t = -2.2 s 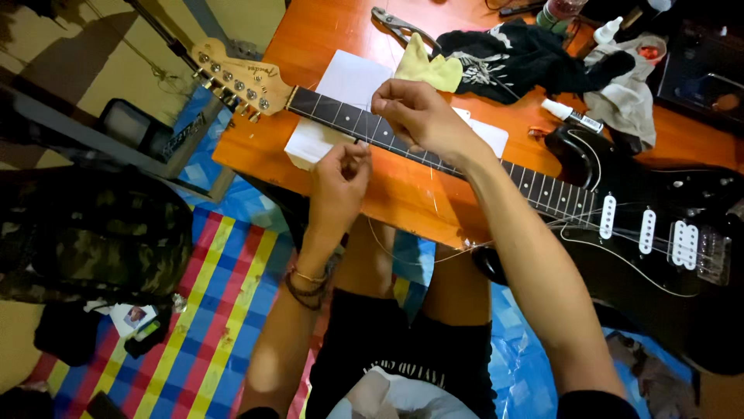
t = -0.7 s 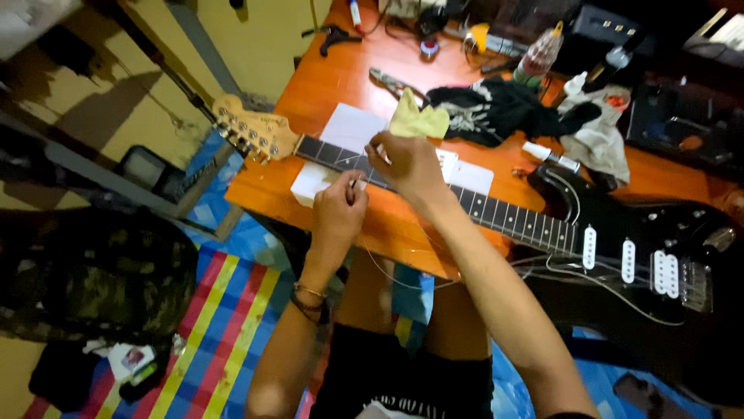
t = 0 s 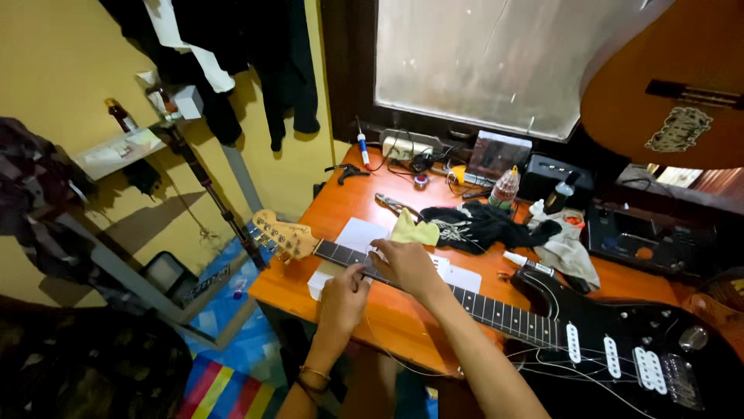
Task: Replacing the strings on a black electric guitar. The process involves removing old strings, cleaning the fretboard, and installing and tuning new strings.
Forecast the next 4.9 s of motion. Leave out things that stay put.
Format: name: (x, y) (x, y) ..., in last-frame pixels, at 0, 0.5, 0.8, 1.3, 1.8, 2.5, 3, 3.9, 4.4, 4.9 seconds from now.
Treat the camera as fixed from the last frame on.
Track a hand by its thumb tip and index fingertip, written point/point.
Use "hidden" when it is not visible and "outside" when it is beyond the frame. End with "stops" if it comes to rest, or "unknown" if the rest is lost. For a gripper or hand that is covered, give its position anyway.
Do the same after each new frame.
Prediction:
thin metal guitar string: (401, 363) (411, 365) (411, 366) (419, 341) (449, 341) (448, 332) (439, 289) (459, 254) (436, 252) (430, 267)
left hand: (364, 281)/(364, 268) (364, 282)/(370, 271) (364, 282)/(367, 268) (363, 267)/(370, 261) (366, 258)/(370, 260) (379, 245)/(383, 239) (358, 230)/(363, 234) (373, 200)/(370, 202) (360, 167)/(359, 171) (352, 160)/(344, 162)
right hand: (374, 258)/(372, 246) (377, 244)/(384, 244) (377, 239)/(383, 251) (380, 243)/(380, 241) (389, 235)/(386, 233) (386, 235)/(385, 234) (395, 231)/(392, 229) (386, 212)/(384, 198) (359, 218)/(350, 206) (341, 212)/(331, 206)

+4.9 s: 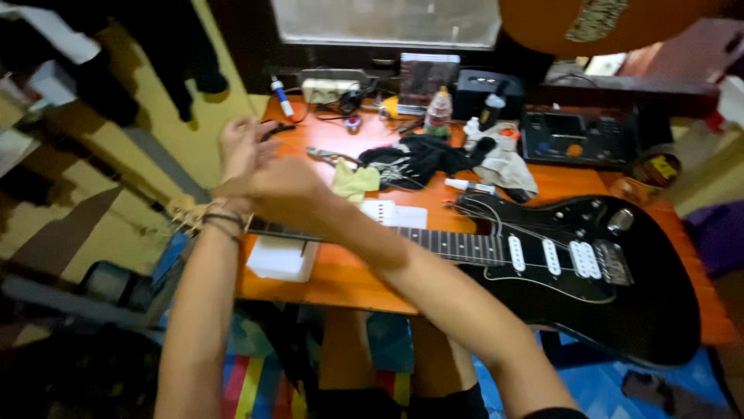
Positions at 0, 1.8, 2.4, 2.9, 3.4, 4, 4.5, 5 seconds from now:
thin metal guitar string: (372, 215) (380, 236) (414, 248) (430, 247) (434, 244) (444, 232) (509, 244) (462, 202)
left hand: (259, 116)/(253, 120) (464, 320)/(499, 279) (562, 265)/(560, 260) (557, 266)/(559, 268) (543, 262)/(544, 264) (540, 252)/(537, 254) (502, 244)/(496, 242) (396, 172)/(394, 179)
right hand: (254, 183)/(242, 177) (292, 255)/(277, 187) unknown

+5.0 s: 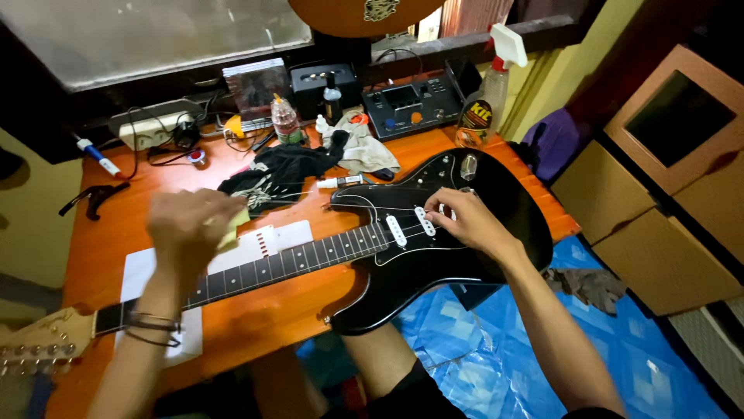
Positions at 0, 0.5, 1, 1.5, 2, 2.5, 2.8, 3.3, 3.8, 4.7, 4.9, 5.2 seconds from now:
thin metal guitar string: (314, 204) (260, 201) (228, 214) (259, 213) (241, 202) (238, 200) (241, 201) (236, 201) (237, 190) (253, 178) stops
left hand: (234, 199)/(234, 207) (92, 190)/(93, 191) (70, 196)/(65, 195) (53, 208)/(21, 197) (59, 222)/(10, 217) (69, 214)/(26, 207) (62, 212)/(33, 202) (44, 214)/(26, 201) (28, 225)/(32, 207) (28, 234)/(48, 215) (31, 232)/(41, 210) (41, 232)/(33, 209)
right hand: (427, 216)/(426, 214) (388, 214)/(391, 216) (260, 223)/(269, 221) (52, 213)/(58, 208) (72, 217)/(62, 216) (77, 223)/(54, 219) (81, 221)/(59, 214) (57, 231)/(33, 219) (58, 220)/(39, 215) (72, 219)/(54, 199) (53, 226)/(39, 217) (54, 233)/(49, 235)

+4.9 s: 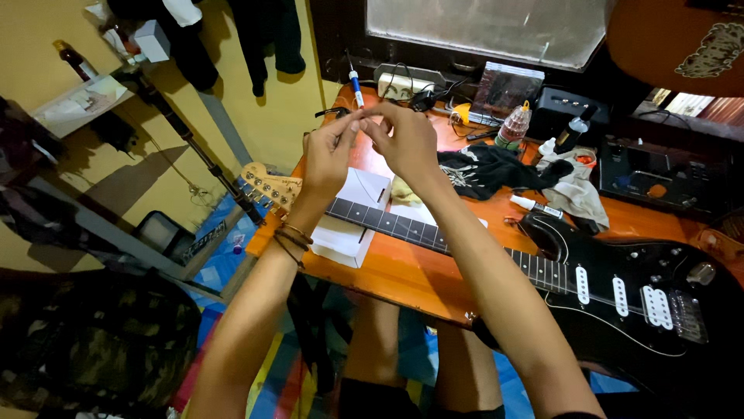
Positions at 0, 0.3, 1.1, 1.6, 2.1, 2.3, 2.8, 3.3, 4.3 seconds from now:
thin metal guitar string: (511, 165) (510, 162) (478, 182) (470, 184) (487, 186) (405, 311) (417, 319) (449, 220) (442, 187)
left hand: (358, 122)/(369, 111) (349, 125)/(355, 108) (357, 147)/(359, 127) (350, 161)/(352, 144) (359, 199)/(368, 193) (356, 210)/(366, 203) (360, 218)/(362, 192) (351, 204)/(361, 183) (270, 146)/(269, 145)
right hand: (363, 125)/(359, 115) (361, 130)/(356, 129) (375, 149)/(369, 152) (377, 145)/(371, 143) (370, 185)/(366, 183) (372, 197)/(371, 195) (368, 195)/(365, 194) (378, 179)/(379, 181) (381, 164)/(376, 164)

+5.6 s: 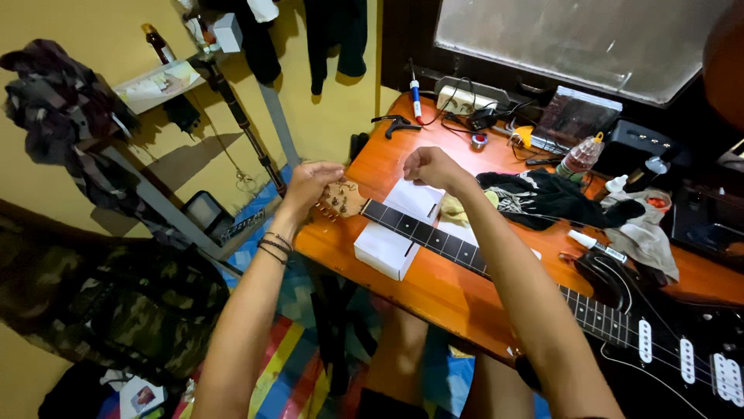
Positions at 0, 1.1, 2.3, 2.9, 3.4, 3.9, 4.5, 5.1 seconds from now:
thin metal guitar string: (500, 204) (493, 211) (496, 211) (503, 212) (484, 258) (491, 267) (502, 274) (506, 279)
left hand: (344, 171)/(343, 167) (339, 182)/(338, 175) (335, 185)/(334, 179) (335, 188)/(334, 182) (336, 184)/(335, 182) (339, 182)/(338, 180) (329, 179)/(327, 179) (329, 181)/(328, 180)
right hand: (407, 176)/(408, 166) (363, 198)/(353, 206) (371, 214)/(365, 203) (374, 216)/(375, 205) (466, 302)/(465, 261) (473, 320)/(505, 278) (491, 329)/(536, 294) (565, 351)/(614, 331)

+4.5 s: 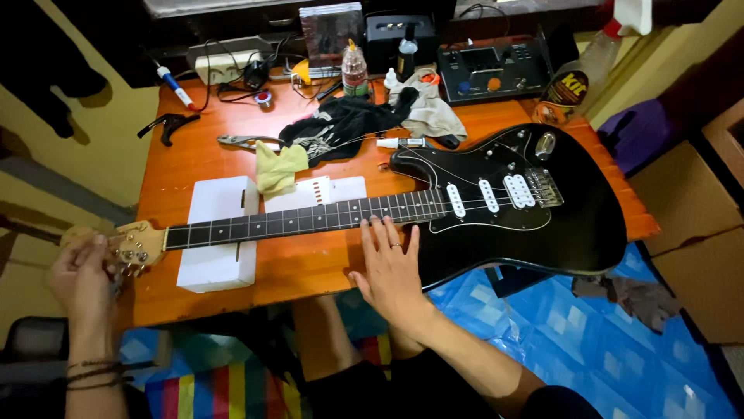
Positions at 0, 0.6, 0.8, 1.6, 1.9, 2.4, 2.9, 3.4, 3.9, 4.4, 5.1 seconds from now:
thin metal guitar string: (337, 220) (342, 222) (343, 223) (344, 220) (342, 220) (340, 223) (341, 222) (335, 224) (333, 225) (315, 227) (312, 224)
left hand: (104, 238)/(100, 240) (113, 238)/(109, 239) (121, 240)/(119, 236) (130, 236)/(129, 236) (131, 238)/(139, 232) (128, 239)/(133, 239) (121, 239)/(121, 237) (118, 242)/(112, 241) (119, 240)/(117, 238) (124, 233)/(119, 231) (124, 243)/(118, 235)
right hand: (351, 274)/(364, 222) (405, 254)/(432, 213) (412, 258)/(440, 214) (469, 236)/(511, 198) (519, 220)/(567, 193) (520, 224)/(547, 198) (511, 230)/(533, 200) (464, 242)/(483, 207) (414, 258)/(431, 216) (305, 263)/(297, 235) (148, 246)/(138, 243)

